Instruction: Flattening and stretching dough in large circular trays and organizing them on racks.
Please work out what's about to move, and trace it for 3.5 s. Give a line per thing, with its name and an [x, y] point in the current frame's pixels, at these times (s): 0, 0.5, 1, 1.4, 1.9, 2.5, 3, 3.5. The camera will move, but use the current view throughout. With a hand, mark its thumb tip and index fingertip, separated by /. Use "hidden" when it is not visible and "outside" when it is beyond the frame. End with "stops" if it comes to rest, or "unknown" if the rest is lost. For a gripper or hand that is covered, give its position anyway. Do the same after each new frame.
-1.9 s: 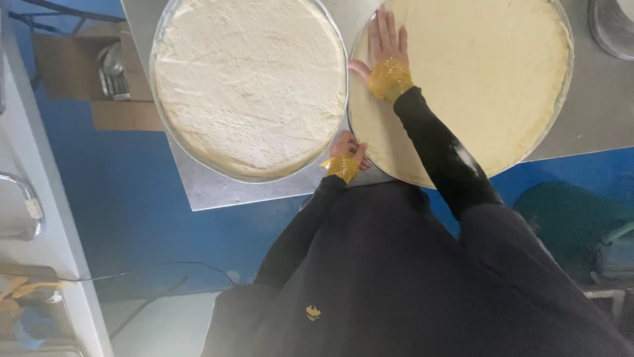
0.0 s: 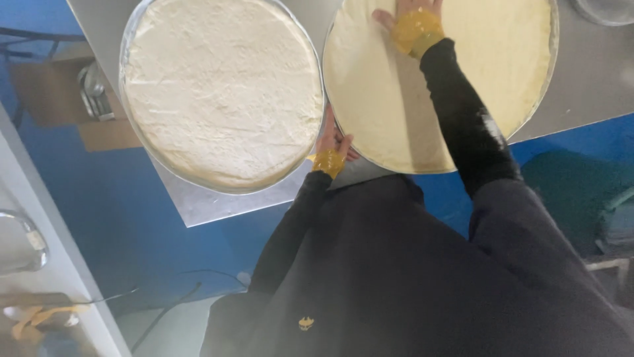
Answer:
large round metal tray of dough: [441, 58] [441, 55] [440, 59] [440, 61] [436, 88] [432, 101] [432, 104] [434, 109]
left hand: [348, 138]/[328, 106] [349, 136]/[328, 104] [351, 137]/[330, 106] [359, 151]/[336, 123] [352, 164]/[343, 152] [354, 166]/[342, 156] stops
right hand: [375, 18]/outside [336, 73]/[354, 15] unknown

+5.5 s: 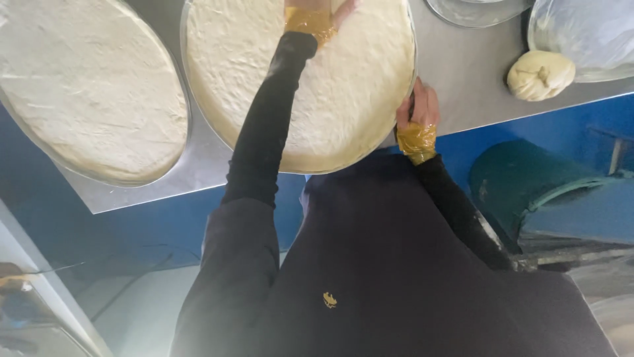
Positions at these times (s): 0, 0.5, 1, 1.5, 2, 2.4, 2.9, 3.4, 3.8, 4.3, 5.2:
large round metal tray of dough: [299, 55] [301, 56] [303, 57] [301, 62] [301, 56] [310, 46] [314, 42] [310, 44] [314, 32] outside outside
right hand: [407, 94]/[414, 73] [412, 88]/[420, 66] [415, 82]/[426, 62] [413, 79]/[423, 58] [411, 77]/[421, 56] [419, 73]/[428, 51] [410, 111]/[422, 94] [403, 124]/[398, 104] [413, 107]/[419, 99] [574, 113]/[552, 88] outside

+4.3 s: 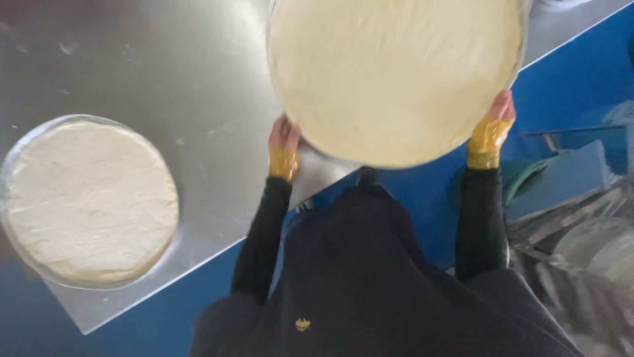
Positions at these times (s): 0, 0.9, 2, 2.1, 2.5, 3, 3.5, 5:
large round metal tray of dough: [396, 48] outside hidden hidden hidden hidden hidden hidden
large round metal tray of dough: [90, 201] [90, 201] [158, 204] [157, 203] [201, 160] [233, 158] [231, 161] [216, 158]
left hand: [295, 125]/[290, 112] [266, 95]/[260, 90] [137, 286]/[124, 287] [139, 286]/[124, 285] [173, 245]/[155, 242] [191, 223]/[173, 214] [191, 223]/[174, 215] [213, 231]/[196, 227]
right hand: [508, 91]/[487, 87] outside/[572, 8] [345, 141]/[345, 136] [313, 151]/[313, 145] [229, 256]/[203, 233] [231, 263]/[203, 242] [210, 246]/[185, 229] [189, 224]/[169, 205]

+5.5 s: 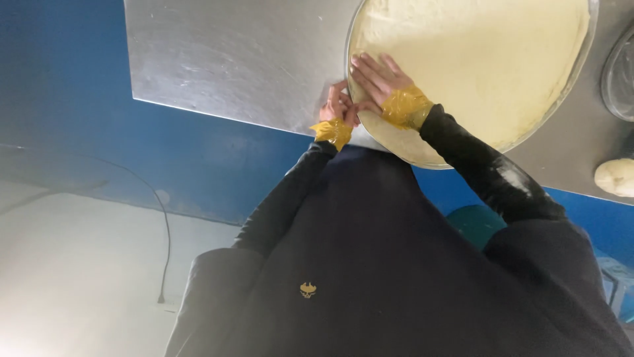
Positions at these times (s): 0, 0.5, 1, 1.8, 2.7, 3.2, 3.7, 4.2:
large round metal tray of dough: [470, 52] [468, 52] [470, 52] [473, 52] [479, 45] [477, 40] [480, 34] [480, 45]
left hand: [356, 105]/[348, 83] [356, 107]/[346, 86] [359, 104]/[350, 83] [357, 108]/[351, 88] [368, 103]/[360, 95] [366, 102]/[357, 96] [375, 118]/[369, 112] [364, 102]/[358, 96]
right hand: [359, 112]/[354, 72] [353, 77]/[355, 31] [373, 132]/[361, 102] [355, 84]/[360, 34] [370, 116]/[365, 77] [356, 85]/[360, 37] [359, 96]/[359, 47] [367, 117]/[362, 69]

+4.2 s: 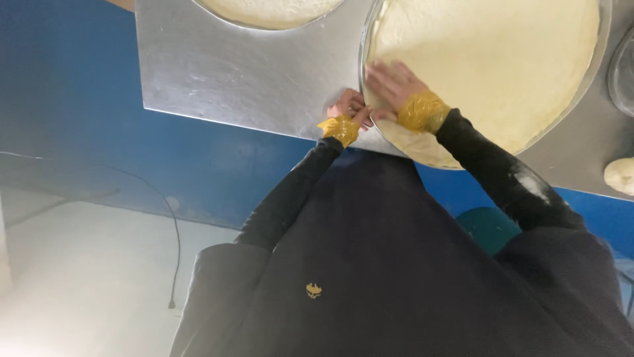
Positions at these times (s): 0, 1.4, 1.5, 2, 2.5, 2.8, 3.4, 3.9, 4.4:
large round metal tray of dough: [483, 55] [482, 65] [482, 65] [482, 61] [489, 54] [491, 69] [491, 69] [497, 62] [496, 64]
left hand: [369, 109]/[363, 103] [368, 103]/[362, 102] [368, 104]/[361, 103] [369, 103]/[362, 102] [375, 113]/[369, 114] [374, 107]/[368, 104] [373, 108]/[368, 105] [383, 118]/[377, 115] [377, 113]/[373, 111]
right hand: [371, 124]/[366, 77] [366, 97]/[370, 57] [366, 94]/[372, 51] [362, 79]/[379, 32] [368, 97]/[377, 47] [374, 109]/[377, 69] [373, 71]/[392, 27] [375, 65]/[397, 17] [379, 118]/[379, 78]

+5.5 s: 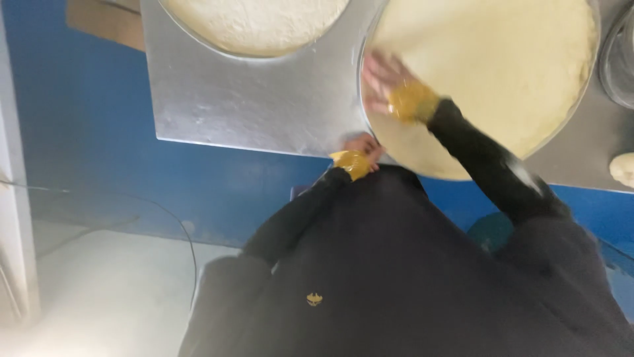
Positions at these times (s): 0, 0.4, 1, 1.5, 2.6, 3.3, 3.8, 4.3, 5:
large round metal tray of dough: [478, 65] [477, 67] [473, 71] [480, 57] [473, 76] [469, 73] [473, 71] [471, 69] [459, 73]
left hand: [378, 145]/[374, 143] [365, 116]/[360, 115] [367, 117]/[360, 117] [376, 125]/[366, 126] [359, 123]/[354, 121] [359, 122]/[353, 122] [361, 122]/[355, 121] [357, 119]/[352, 118] [435, 92]/[418, 22]
right hand: [367, 105]/[368, 61] [362, 121]/[362, 78] [359, 92]/[372, 43] [359, 101]/[367, 52] [360, 144]/[358, 99] [359, 77]/[379, 21] unknown

